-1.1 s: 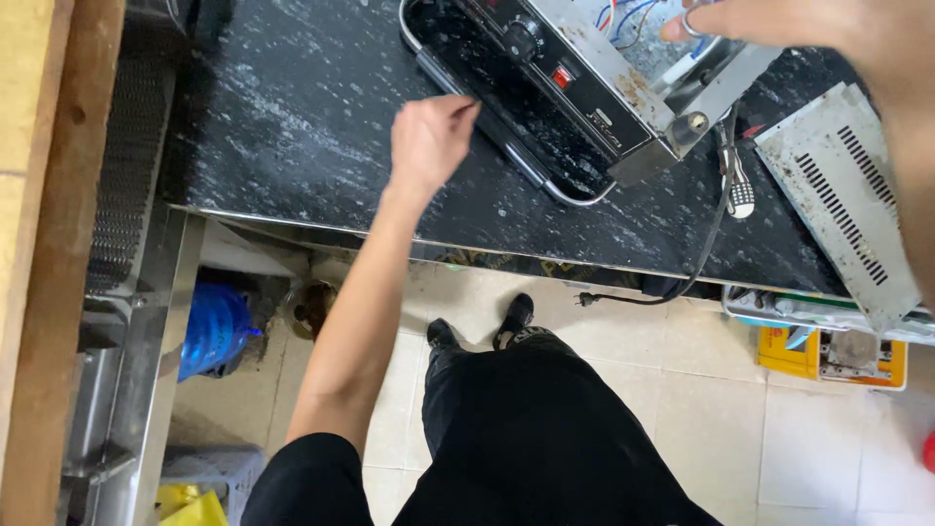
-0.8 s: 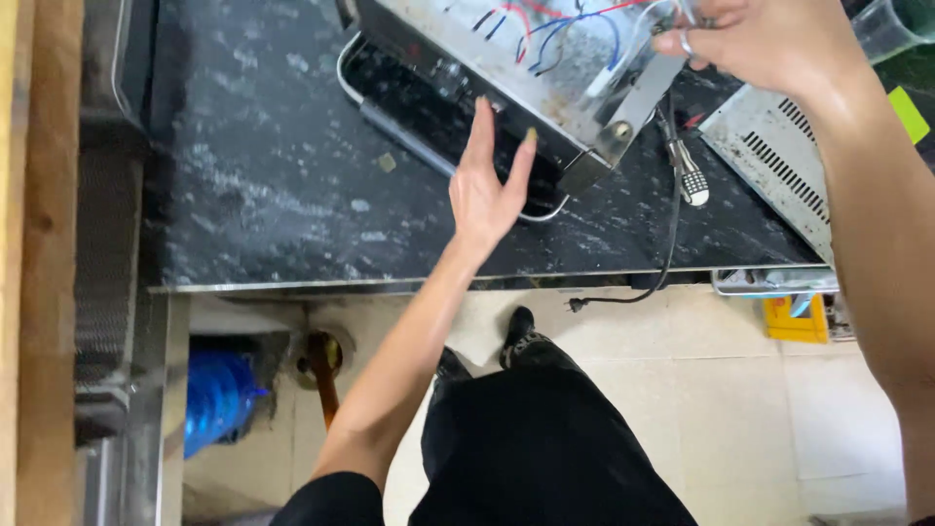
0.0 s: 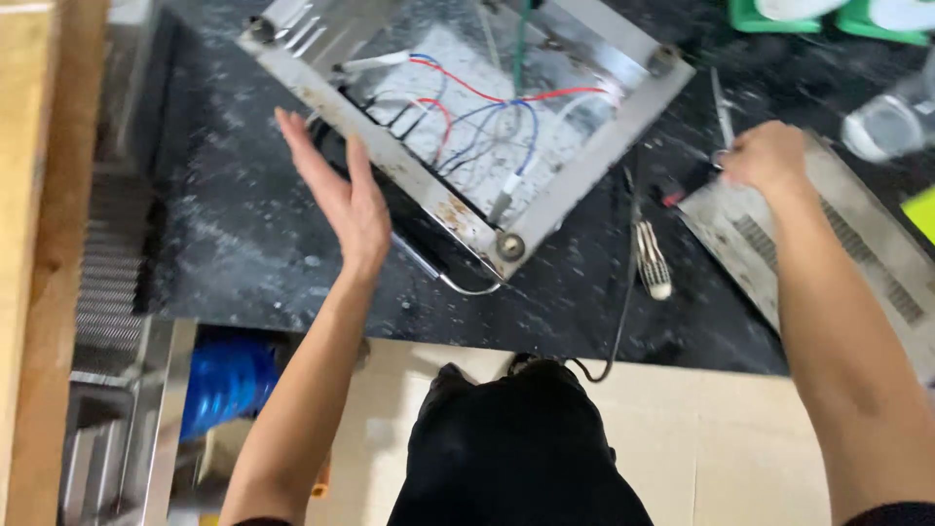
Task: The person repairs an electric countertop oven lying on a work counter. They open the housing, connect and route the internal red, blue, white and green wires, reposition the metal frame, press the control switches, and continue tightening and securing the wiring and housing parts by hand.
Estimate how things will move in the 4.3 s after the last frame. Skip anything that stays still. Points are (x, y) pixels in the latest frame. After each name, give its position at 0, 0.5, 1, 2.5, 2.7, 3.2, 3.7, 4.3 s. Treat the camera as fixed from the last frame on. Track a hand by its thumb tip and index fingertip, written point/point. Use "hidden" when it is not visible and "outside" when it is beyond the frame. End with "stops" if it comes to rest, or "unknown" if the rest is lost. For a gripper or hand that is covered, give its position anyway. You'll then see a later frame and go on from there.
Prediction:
stainless steel countertop oven: (467, 110) (494, 107) (501, 106) (519, 131) stops
small steel scissors: (723, 124) (695, 64) (695, 64) hidden hidden hidden hidden hidden
thin blue and black switch wires: (475, 136) (475, 136) (451, 130) (450, 148) (444, 149) (441, 151) (443, 157) (443, 146)
left hand: (357, 142)/(281, 114) (356, 128)/(320, 117) (368, 118)/(334, 110) (372, 118)/(364, 107) (369, 116)/(357, 105) stops
right hand: (719, 161)/(733, 155) (739, 38)/(738, 57) (460, 112)/(451, 105) (464, 147)/(457, 150) (463, 150)/(460, 155) (454, 163)/(450, 162) (451, 165)/(453, 160) (456, 151)/(466, 154)

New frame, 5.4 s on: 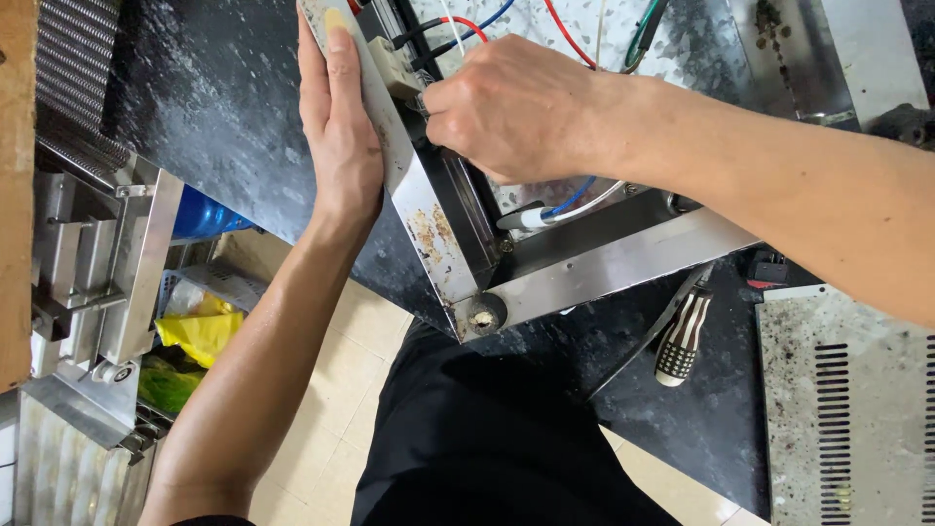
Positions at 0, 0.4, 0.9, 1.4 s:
right hand: (470, 129)/(472, 133) (462, 140)/(464, 133) (475, 112)/(474, 111) (457, 147)/(465, 132)

